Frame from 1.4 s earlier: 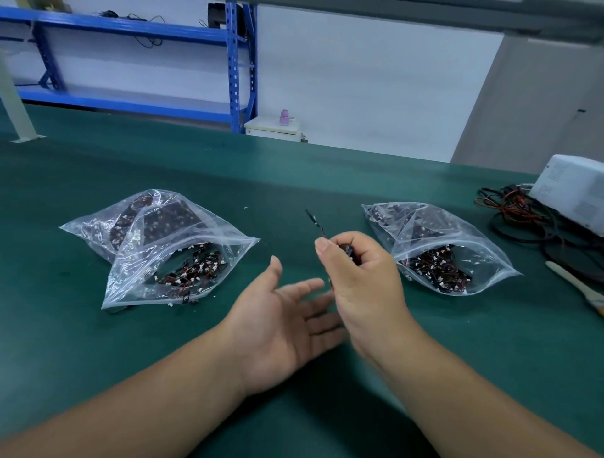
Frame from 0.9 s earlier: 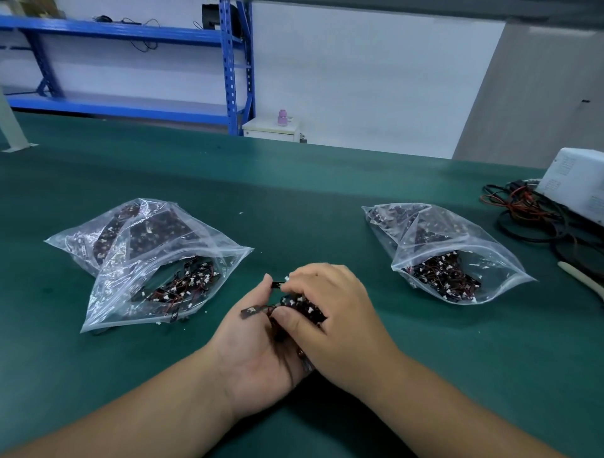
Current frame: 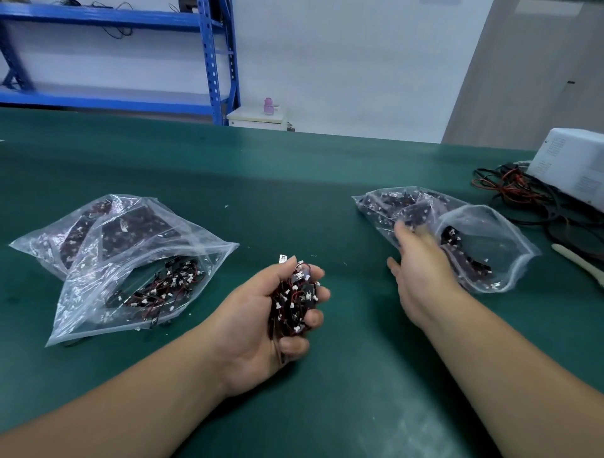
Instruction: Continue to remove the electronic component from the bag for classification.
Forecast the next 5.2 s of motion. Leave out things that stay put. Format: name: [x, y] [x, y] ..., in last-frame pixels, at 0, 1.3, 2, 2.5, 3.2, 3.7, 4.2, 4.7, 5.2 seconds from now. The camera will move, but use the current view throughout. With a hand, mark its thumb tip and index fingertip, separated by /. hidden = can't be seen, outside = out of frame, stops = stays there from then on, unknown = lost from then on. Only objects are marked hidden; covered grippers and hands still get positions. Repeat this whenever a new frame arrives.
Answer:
bunch of red-black wired components: [293, 302] [286, 293] [281, 302] [270, 294] [272, 295] [276, 296] [283, 302] [283, 303] [279, 295]
small wired component: hidden [315, 260] [313, 235] [320, 246] [311, 303] [320, 285] stops
small wired component: hidden hidden [304, 259] [332, 285] stops
small wired component: hidden hidden hidden hidden hidden hidden hidden [308, 273] [311, 255]
left hand: [304, 263]/[324, 275] [299, 262]/[324, 278] [302, 269]/[311, 275] [288, 255]/[292, 270] [289, 274]/[295, 272] [297, 271]/[300, 275] [308, 275]/[310, 273] [306, 270]/[313, 270] [298, 262]/[312, 272]
right hand: [396, 221]/[414, 221] [322, 258]/[318, 264] [325, 235]/[317, 233] [327, 246]/[326, 255] [312, 309]/[318, 272] [329, 285]/[339, 279] [327, 246]/[330, 258] [309, 274]/[302, 274] [316, 250]/[311, 246]

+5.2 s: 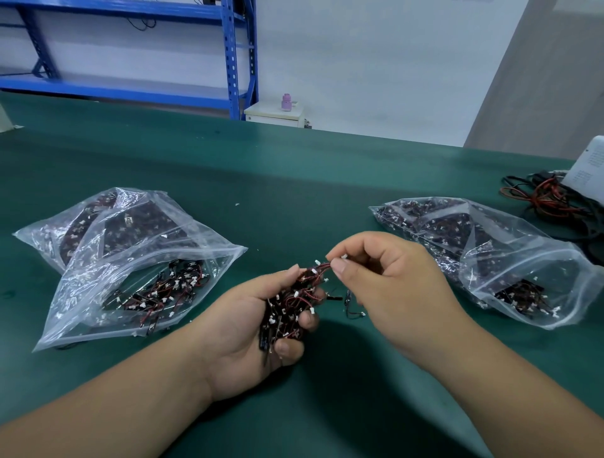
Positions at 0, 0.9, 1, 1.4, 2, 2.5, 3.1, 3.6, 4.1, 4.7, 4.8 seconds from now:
bunch of red-black wired components: [288, 310] [281, 312] [280, 312] [277, 307] [277, 308] [277, 309] [277, 308] [297, 333] [289, 322] stops
small wired component: [326, 267] [335, 245] [340, 242] [346, 281] [344, 264] [361, 262] [391, 299] [367, 326] stops
left hand: [310, 275]/[325, 286] [307, 283]/[313, 288] [305, 280]/[310, 289] [302, 274]/[303, 282] [302, 274]/[306, 281] [302, 274]/[308, 282] [303, 276]/[310, 283] [334, 303]/[328, 299] [319, 293]/[325, 284] stops
right hand: [331, 262]/[326, 258] [345, 240]/[342, 237] [351, 236]/[346, 232] [357, 268]/[350, 268] [355, 254]/[354, 260] [375, 246]/[376, 254] [368, 267]/[382, 279] [319, 284]/[314, 270] [340, 284]/[333, 272] [395, 275]/[386, 279] [397, 281]/[387, 284]

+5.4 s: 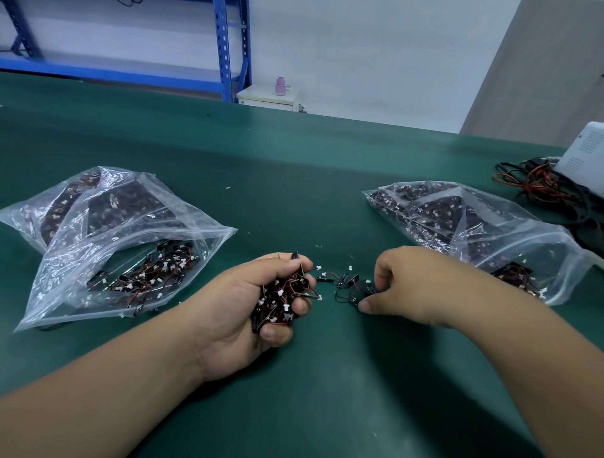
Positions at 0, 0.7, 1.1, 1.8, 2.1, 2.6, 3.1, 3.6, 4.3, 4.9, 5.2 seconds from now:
bunch of red-black wired components: [279, 300] [279, 300] [284, 308] [287, 311] [284, 310] [286, 314] [290, 311] [287, 309] stops
small cluster of wired components: [355, 289] [344, 308] [345, 315] stops
small wired component: hidden hidden hidden hidden hidden hidden [321, 275] [331, 258] [337, 266] stops
left hand: [308, 272]/[313, 267] [307, 271]/[314, 267] [308, 289]/[326, 278] [309, 290]/[329, 279] [308, 290]/[321, 278] [312, 289]/[335, 276] [307, 287]/[322, 274] [311, 289]/[321, 280] [310, 284]/[317, 282] [313, 283]/[319, 281] [310, 284]/[316, 277]
right hand: [354, 305]/[385, 294] [338, 312]/[355, 313] [338, 253]/[352, 268] [334, 251]/[335, 252] [354, 254]/[351, 260] [306, 282]/[309, 265] [326, 272]/[329, 268] [342, 239]/[345, 231] [357, 242]/[348, 241] [317, 267]/[319, 266] [341, 258]/[340, 252]

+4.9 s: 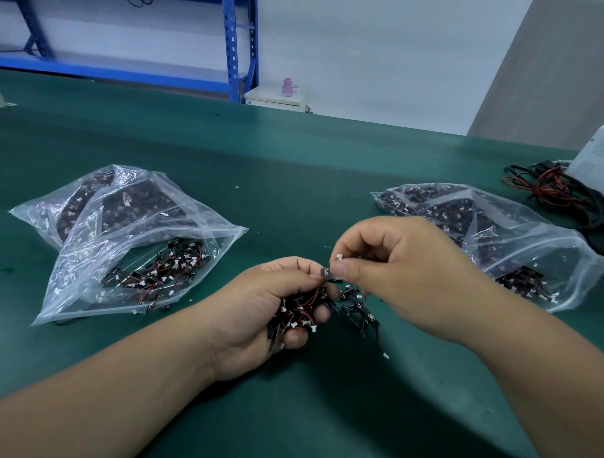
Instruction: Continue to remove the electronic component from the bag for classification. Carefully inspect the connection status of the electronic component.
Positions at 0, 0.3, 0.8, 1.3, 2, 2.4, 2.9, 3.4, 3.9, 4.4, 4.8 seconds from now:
bunch of red-black wired components: [296, 310] [296, 309] [294, 302] [287, 299] [288, 297] [286, 295] [267, 285] [268, 283] [273, 286] stops
clear zip bag of components: [489, 245] [489, 245] [489, 245] [489, 245] [489, 245] [489, 245] [489, 245] [489, 245] [489, 245] [482, 240] [471, 241]
small cluster of wired components: [359, 312] [359, 312] [359, 312] [359, 312] [359, 312] [359, 312] [349, 300] [435, 322] [528, 347] [541, 259] hidden
small wired component: hidden hidden [322, 277] [339, 235] [331, 268] [336, 239] hidden hidden hidden hidden hidden
left hand: [323, 284]/[330, 281] [321, 284]/[327, 278] [319, 277]/[320, 269] [316, 277]/[317, 267] [317, 269]/[328, 269] [312, 256]/[321, 267] [282, 228]/[285, 256] [288, 233]/[288, 257] [293, 239]/[295, 260] [296, 239]/[300, 260] [297, 241]/[304, 261]
right hand: [328, 267]/[331, 266] [352, 259]/[351, 253] [312, 284]/[333, 295] [353, 222]/[369, 249] [339, 269]/[361, 280] [354, 233]/[376, 259] [322, 328]/[325, 246] [330, 273]/[353, 284] [481, 267]/[504, 309] [589, 191]/[514, 224] [546, 211]/[504, 227]

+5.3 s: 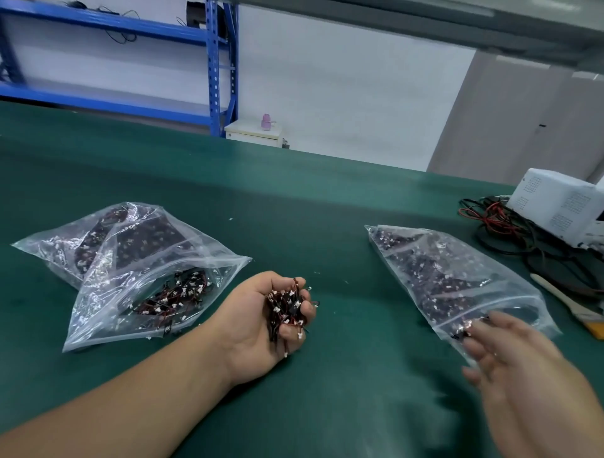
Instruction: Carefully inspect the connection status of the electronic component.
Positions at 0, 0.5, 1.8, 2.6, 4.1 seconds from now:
bunch of red-black wired components: [285, 309] [296, 316] [318, 337] [308, 323] [300, 320]
left hand: [304, 289]/[307, 285] [299, 272]/[336, 286] [326, 279]/[343, 311] [330, 297]/[329, 293] [321, 290]/[321, 293]
right hand: [468, 324]/[482, 311] [286, 333]/[292, 282] [315, 326]/[316, 298] [332, 302]/[329, 304] [371, 270]/[360, 296]

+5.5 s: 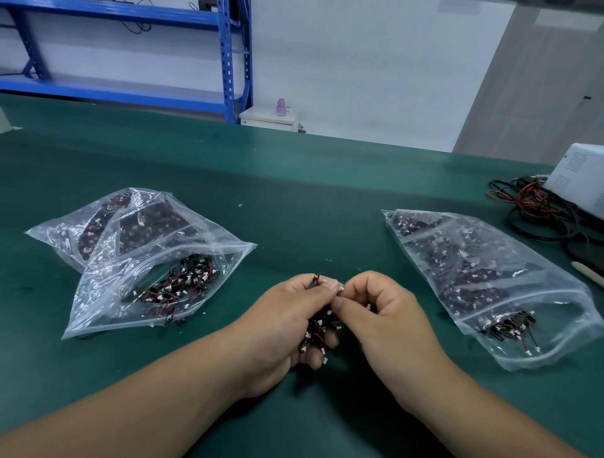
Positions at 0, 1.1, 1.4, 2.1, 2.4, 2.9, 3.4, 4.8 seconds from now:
bunch of red-black wired components: [318, 326] [297, 301] [297, 302] [317, 325] [319, 325] [316, 317] [309, 310] [309, 313]
small wired component: hidden [357, 279] [356, 268] [352, 304] stops
small wired component: hidden hidden hidden hidden hidden hidden [354, 275] [344, 285]
left hand: [340, 285]/[347, 295] [316, 273]/[321, 276] [315, 272]/[320, 275] [339, 288]/[344, 292] [336, 298]/[350, 297] [328, 269]/[347, 292] [327, 282]/[337, 291] [329, 281]/[327, 288]
right hand: [331, 299]/[338, 309] [364, 280]/[362, 271] [364, 264]/[366, 272] [380, 247]/[366, 236] [340, 288]/[331, 288] [338, 293]/[336, 297] [372, 264]/[369, 272] [353, 268]/[356, 285]

